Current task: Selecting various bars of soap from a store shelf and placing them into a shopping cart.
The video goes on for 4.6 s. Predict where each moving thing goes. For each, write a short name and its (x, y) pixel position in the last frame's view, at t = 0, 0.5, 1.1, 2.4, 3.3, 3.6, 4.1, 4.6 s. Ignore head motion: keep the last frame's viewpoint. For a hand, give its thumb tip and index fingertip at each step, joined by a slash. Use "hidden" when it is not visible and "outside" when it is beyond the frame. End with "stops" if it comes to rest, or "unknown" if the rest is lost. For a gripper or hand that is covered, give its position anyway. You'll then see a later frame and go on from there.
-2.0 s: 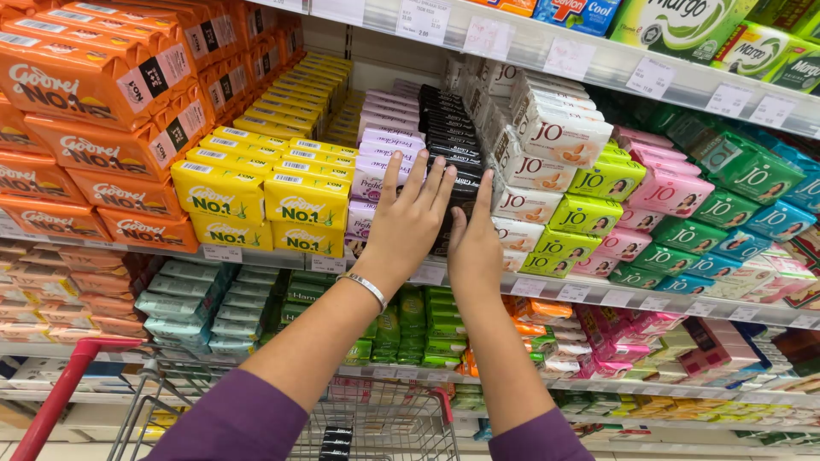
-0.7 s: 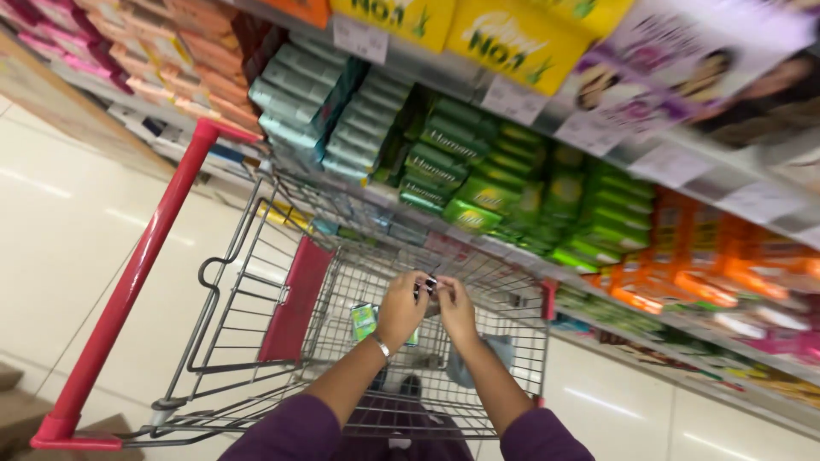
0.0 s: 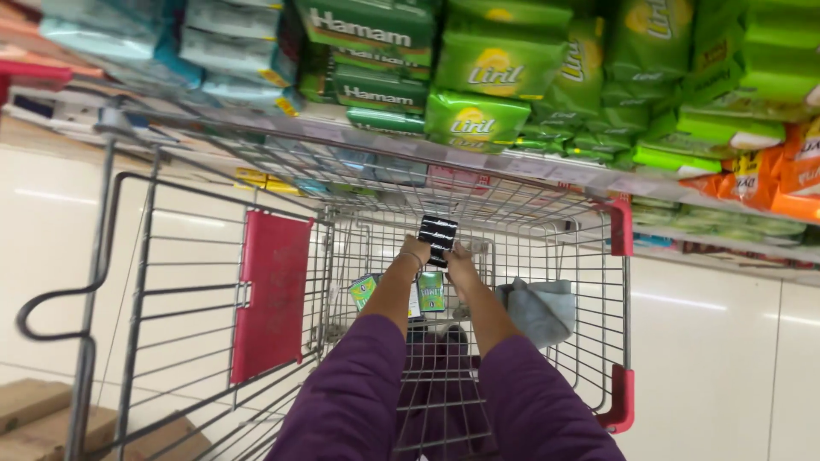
black soap multipack: (437, 239) (436, 247) (447, 303) (502, 448) outside outside outside outside
grey cleaning cloth: (541, 311) (541, 311) (485, 340) outside (564, 451) (560, 448) outside outside
left hand: (427, 238)/(408, 235) (439, 240)/(430, 253) (446, 293)/(452, 297) outside/(473, 373) (409, 434)/(494, 374) (417, 410)/(510, 403) (416, 439)/(481, 370) (379, 449)/(464, 353)
right hand: (445, 251)/(456, 243) (460, 253)/(456, 248) (499, 347)/(506, 330) outside/(571, 410) outside/(574, 421) outside/(534, 453) outside outside/(559, 454)

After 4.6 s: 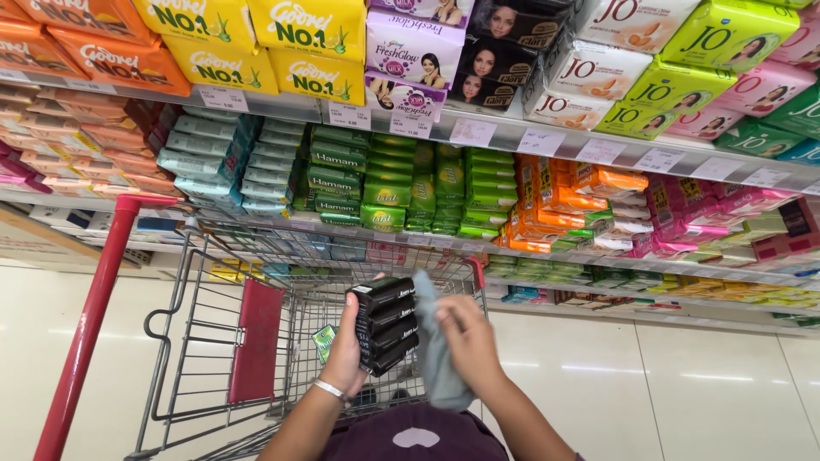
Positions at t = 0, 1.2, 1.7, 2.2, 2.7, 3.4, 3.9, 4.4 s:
black soap multipack: (386, 323) (390, 305) (382, 321) (376, 322) (376, 328) (375, 325) (354, 318) (348, 313)
grey cleaning cloth: (438, 352) (418, 378) (431, 339) (420, 335) (416, 353) (409, 365) (416, 305) (414, 318)
left hand: (349, 294)/(382, 276) (366, 291)/(386, 291) (371, 311)/(384, 320) (363, 308)/(381, 321) (363, 315)/(379, 329) (357, 310)/(380, 314) (340, 306)/(357, 312) (335, 300)/(352, 305)
right hand: (431, 322)/(424, 314) (395, 351)/(404, 302) (438, 324)/(440, 313) (426, 319)/(434, 298) (429, 348)/(423, 325) (430, 309)/(430, 319) (429, 300)/(441, 291) (438, 295)/(432, 281)

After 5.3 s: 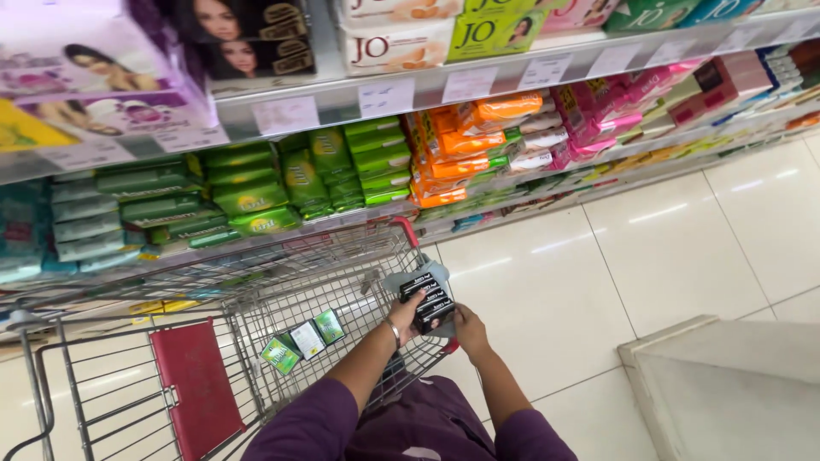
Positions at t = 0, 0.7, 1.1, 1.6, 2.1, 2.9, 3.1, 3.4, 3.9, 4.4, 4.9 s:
black soap multipack: (427, 301) (391, 283) (314, 161) outside outside outside outside outside hidden hidden hidden
left hand: (425, 290)/(428, 294) (385, 312)/(367, 266) (306, 264)/(219, 148) outside outside (197, 267)/(101, 213) (220, 322)/(170, 285) (261, 331)/(245, 311) (326, 337)/(319, 337) (317, 339)/(319, 340) (307, 325)/(313, 328)
right hand: (459, 309)/(456, 296) (396, 326)/(400, 274) (341, 245)/(357, 148) outside outside (215, 190)/(190, 140) (221, 273)/(205, 245) (268, 305)/(263, 295) (331, 326)/(328, 324) (322, 336)/(323, 320) (328, 339)/(328, 322)

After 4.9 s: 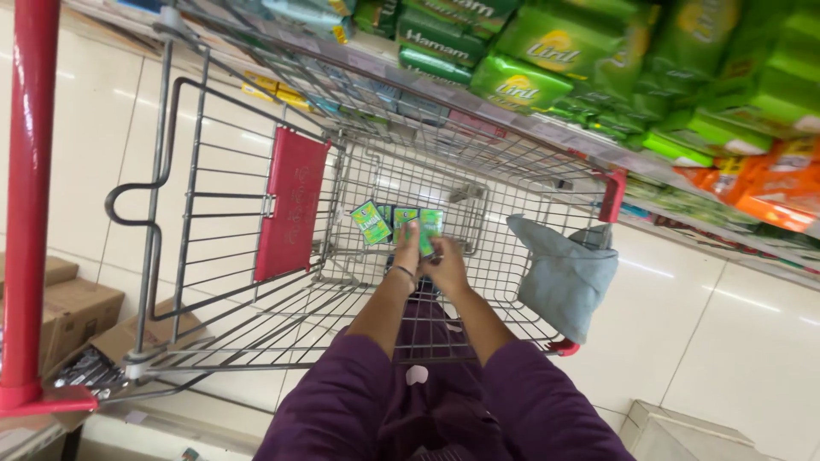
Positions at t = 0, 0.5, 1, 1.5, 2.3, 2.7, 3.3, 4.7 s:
grey cleaning cloth: (565, 278) (583, 275) (517, 295) (490, 303) (521, 339) (493, 334) (504, 328) (493, 356)
green Limda soap box: (414, 238) (443, 262) (458, 249) (468, 298) (465, 308) (466, 320) (467, 326) (462, 351)
left hand: (411, 226)/(410, 229) (428, 239)/(454, 253) (432, 249)/(459, 253) (451, 268)/(469, 274) (447, 271)/(470, 274) (460, 282)/(474, 275) (452, 289)/(470, 300) (473, 349)/(465, 299)
right hand: (424, 255)/(433, 238) (550, 262)/(561, 235) (445, 311)/(441, 293) (491, 274)/(492, 261) (471, 311)/(470, 287) (491, 309)/(501, 285) (485, 315)/(489, 298) (496, 334)/(492, 311)

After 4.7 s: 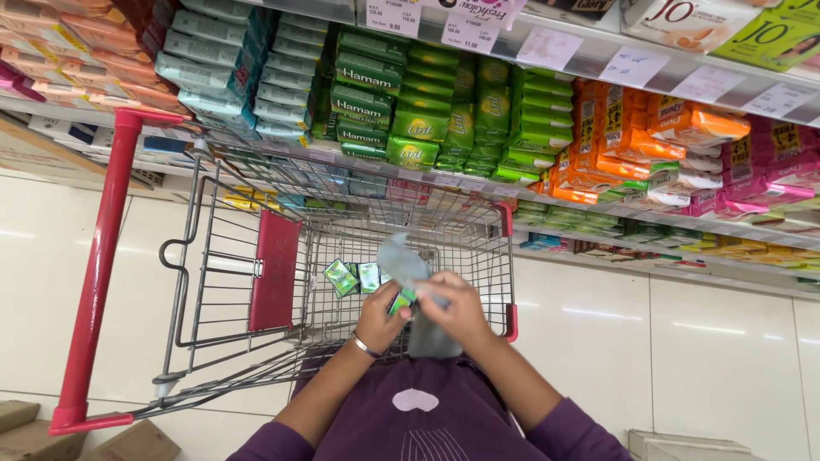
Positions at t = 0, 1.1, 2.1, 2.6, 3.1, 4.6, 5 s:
grey cleaning cloth: (418, 292) (411, 277) (404, 278) (429, 251) (519, 293) (488, 311) (488, 311)
green Limda soap box: (401, 301) (387, 287) (391, 292) (386, 272) (469, 294) (437, 243) (400, 182)
left hand: (412, 307)/(405, 283) (370, 273)/(392, 270) (373, 255)/(405, 257) (411, 274)/(401, 248) (487, 303)/(482, 283) (427, 253)/(417, 217) (393, 193)/(373, 145)
right hand: (425, 293)/(420, 279) (410, 309)/(395, 291) (404, 293)/(401, 277) (447, 272)/(457, 265) (537, 314)/(539, 300) (443, 257)/(454, 230) (408, 199)/(424, 158)

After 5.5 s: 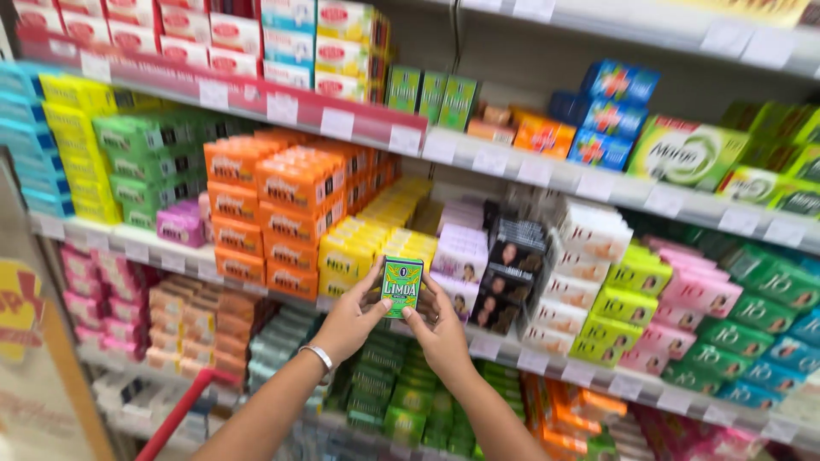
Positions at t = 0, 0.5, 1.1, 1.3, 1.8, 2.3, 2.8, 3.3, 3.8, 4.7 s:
green Limda soap box: (401, 287) (415, 172) (426, 87) (418, 93) (413, 101) (411, 97) (409, 94) (409, 94) hidden hidden
left hand: (390, 305)/(381, 256) (406, 186)/(397, 138) (418, 101)/(413, 54) (413, 106)/(408, 67) (401, 105)/(399, 101) (397, 99)/(399, 104) (401, 98)/(403, 102) (426, 118)/(422, 105) (405, 288)/(406, 261) outside
right hand: (405, 312)/(421, 273) (425, 195)/(443, 157) (436, 103)/(456, 73) (431, 103)/(449, 81) (430, 116)/(441, 99) (429, 120)/(433, 112) (437, 110)/(437, 105) (444, 120)/(441, 112) (420, 278)/(417, 265) outside

